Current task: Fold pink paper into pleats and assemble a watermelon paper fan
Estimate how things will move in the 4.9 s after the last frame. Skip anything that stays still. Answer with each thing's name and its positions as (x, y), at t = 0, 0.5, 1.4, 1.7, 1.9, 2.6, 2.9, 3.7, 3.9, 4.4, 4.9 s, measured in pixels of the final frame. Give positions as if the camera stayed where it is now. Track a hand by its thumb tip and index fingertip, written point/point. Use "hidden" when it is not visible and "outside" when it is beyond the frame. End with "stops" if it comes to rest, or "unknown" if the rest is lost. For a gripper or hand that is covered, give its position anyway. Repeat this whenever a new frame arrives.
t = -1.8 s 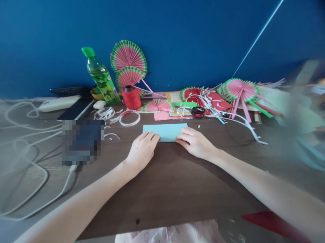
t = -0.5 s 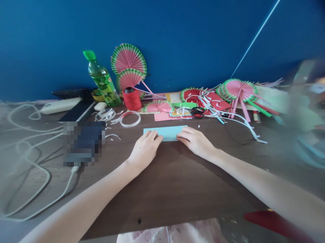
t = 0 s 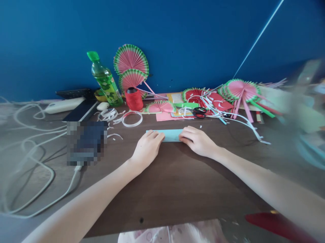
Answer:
light blue paper: (169, 136) (170, 136) (171, 136) (171, 135) (171, 135) (171, 134) (170, 134) (171, 134) (170, 133) (161, 128) (155, 129)
left hand: (160, 139)/(162, 142) (161, 139)/(160, 143) (159, 138)/(160, 141) (159, 139)/(162, 142) (159, 141)/(162, 141) (156, 139)/(161, 138) (156, 140)/(161, 136) (160, 143)/(162, 134) (158, 142)/(160, 132) (155, 129)/(157, 126) (139, 120)/(140, 119)
right hand: (180, 138)/(181, 142) (179, 140)/(182, 142) (179, 138)/(181, 140) (179, 136)/(180, 139) (180, 135)/(180, 137) (180, 134)/(180, 137) (179, 131)/(180, 134) (191, 139)/(181, 134) (190, 137)/(180, 134) (167, 125)/(166, 126) (163, 130)/(164, 131)

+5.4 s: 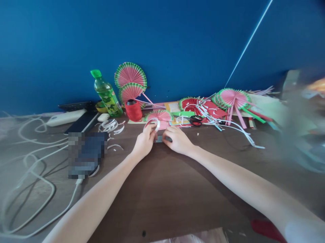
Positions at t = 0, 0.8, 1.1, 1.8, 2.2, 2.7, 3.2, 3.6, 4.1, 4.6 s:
white tape roll: (152, 125) (154, 126) (155, 127) (155, 128) (150, 127) (144, 126) (145, 127) (151, 128) (159, 127) (165, 130)
left hand: (155, 132)/(157, 128) (157, 133)/(160, 128) (158, 133)/(160, 129) (157, 132)/(159, 134) (150, 130)/(152, 135) (146, 128)/(148, 132) (148, 128)/(149, 134) (152, 131)/(153, 134) (160, 129)/(163, 133) (166, 139)/(171, 135)
right hand: (163, 140)/(165, 141) (165, 133)/(158, 126) (164, 133)/(162, 131) (168, 126)/(170, 127) (169, 121)/(173, 122) (174, 114)/(179, 115) (171, 117)/(177, 114) (171, 117)/(178, 112) (173, 117)/(178, 112) (169, 121)/(174, 115)

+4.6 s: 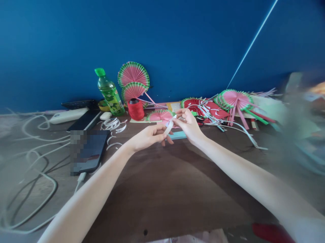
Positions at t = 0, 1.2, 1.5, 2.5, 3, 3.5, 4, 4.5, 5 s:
white tape roll: (168, 128) (155, 124) (153, 122) (151, 123) (153, 125) (153, 126) (154, 125) (155, 128) (156, 128)
red and black scissors: hidden (195, 120) (195, 120) (190, 126) (188, 127) (191, 125) (189, 127) (185, 128) (188, 128)
left hand: (170, 137)/(174, 133) (159, 128)/(155, 124) (155, 124)/(154, 119) (159, 126)/(159, 122) (162, 129)/(161, 124) (160, 129)/(159, 125) (157, 128)/(159, 123) (160, 131)/(161, 125) (160, 130)/(159, 126)
right hand: (173, 119)/(177, 114) (198, 121)/(195, 117) (198, 122)/(194, 117) (194, 131)/(186, 128) (193, 136)/(183, 130) (196, 132)/(186, 127) (194, 135)/(185, 130) (193, 135)/(184, 131) (195, 135)/(186, 130)

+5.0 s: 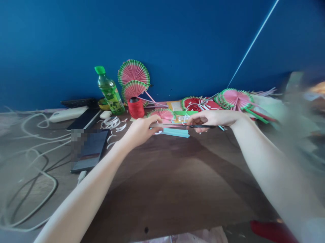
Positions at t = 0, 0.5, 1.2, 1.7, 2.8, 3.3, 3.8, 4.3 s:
white tape roll: (156, 127) (157, 126) (158, 127) (157, 127) (157, 127) (155, 125) (156, 127) (160, 120)
red and black scissors: (189, 126) (189, 126) (186, 127) (186, 127) (185, 127) (188, 126) (202, 117) hidden
left hand: (161, 129)/(160, 125) (163, 129)/(162, 124) (163, 129)/(163, 124) (163, 129)/(162, 124) (162, 129)/(162, 124) (159, 126)/(158, 122) (159, 119)/(159, 116) (165, 121)/(165, 116)
right hand: (196, 134)/(186, 129) (195, 136)/(186, 131) (193, 135)/(184, 131) (192, 135)/(185, 131) (190, 133)/(184, 130) (194, 130)/(187, 129) (200, 118)/(199, 113) (184, 109)/(181, 111)

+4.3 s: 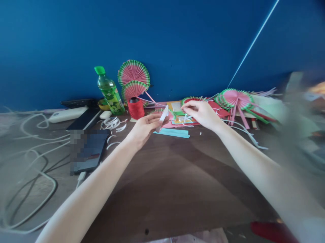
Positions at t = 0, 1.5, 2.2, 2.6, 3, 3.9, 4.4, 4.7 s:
white tape roll: (160, 120) (165, 120) (165, 129) (167, 127) (160, 125) (160, 121) (158, 119) (159, 119)
left hand: (165, 122)/(165, 116) (173, 127)/(168, 128) (164, 122)/(167, 126) (170, 122)/(169, 125) (166, 121)/(165, 120) (165, 123)/(166, 118) (165, 125)/(167, 116) (163, 122)/(166, 112)
right hand: (185, 110)/(182, 111) (169, 122)/(174, 123) (166, 129)/(167, 131) (169, 121)/(170, 124) (169, 123)/(171, 124) (167, 128)/(167, 130) (169, 126)/(170, 128) (170, 125)/(171, 126)

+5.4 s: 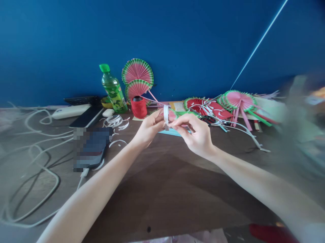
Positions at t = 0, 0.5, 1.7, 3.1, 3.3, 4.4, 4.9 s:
light blue paper: (172, 132) (172, 132) (172, 132) (169, 141) (172, 144) (172, 148) (172, 148)
white tape roll: (166, 117) (161, 117) (175, 122) (139, 126) stops
short white tape strip: hidden hidden (182, 116) hidden hidden (170, 137) (167, 147)
left hand: (169, 123)/(173, 110) (164, 118)/(166, 111) (174, 124)/(179, 125) (156, 130)/(156, 130) (162, 144)/(163, 144) (165, 143)/(164, 146) (160, 148)/(160, 152)
right hand: (174, 126)/(174, 128) (172, 131)/(172, 133) (188, 108)/(191, 110) (185, 140)/(183, 139) (190, 143)/(187, 141) (173, 132)/(177, 132) (173, 144)/(177, 142)

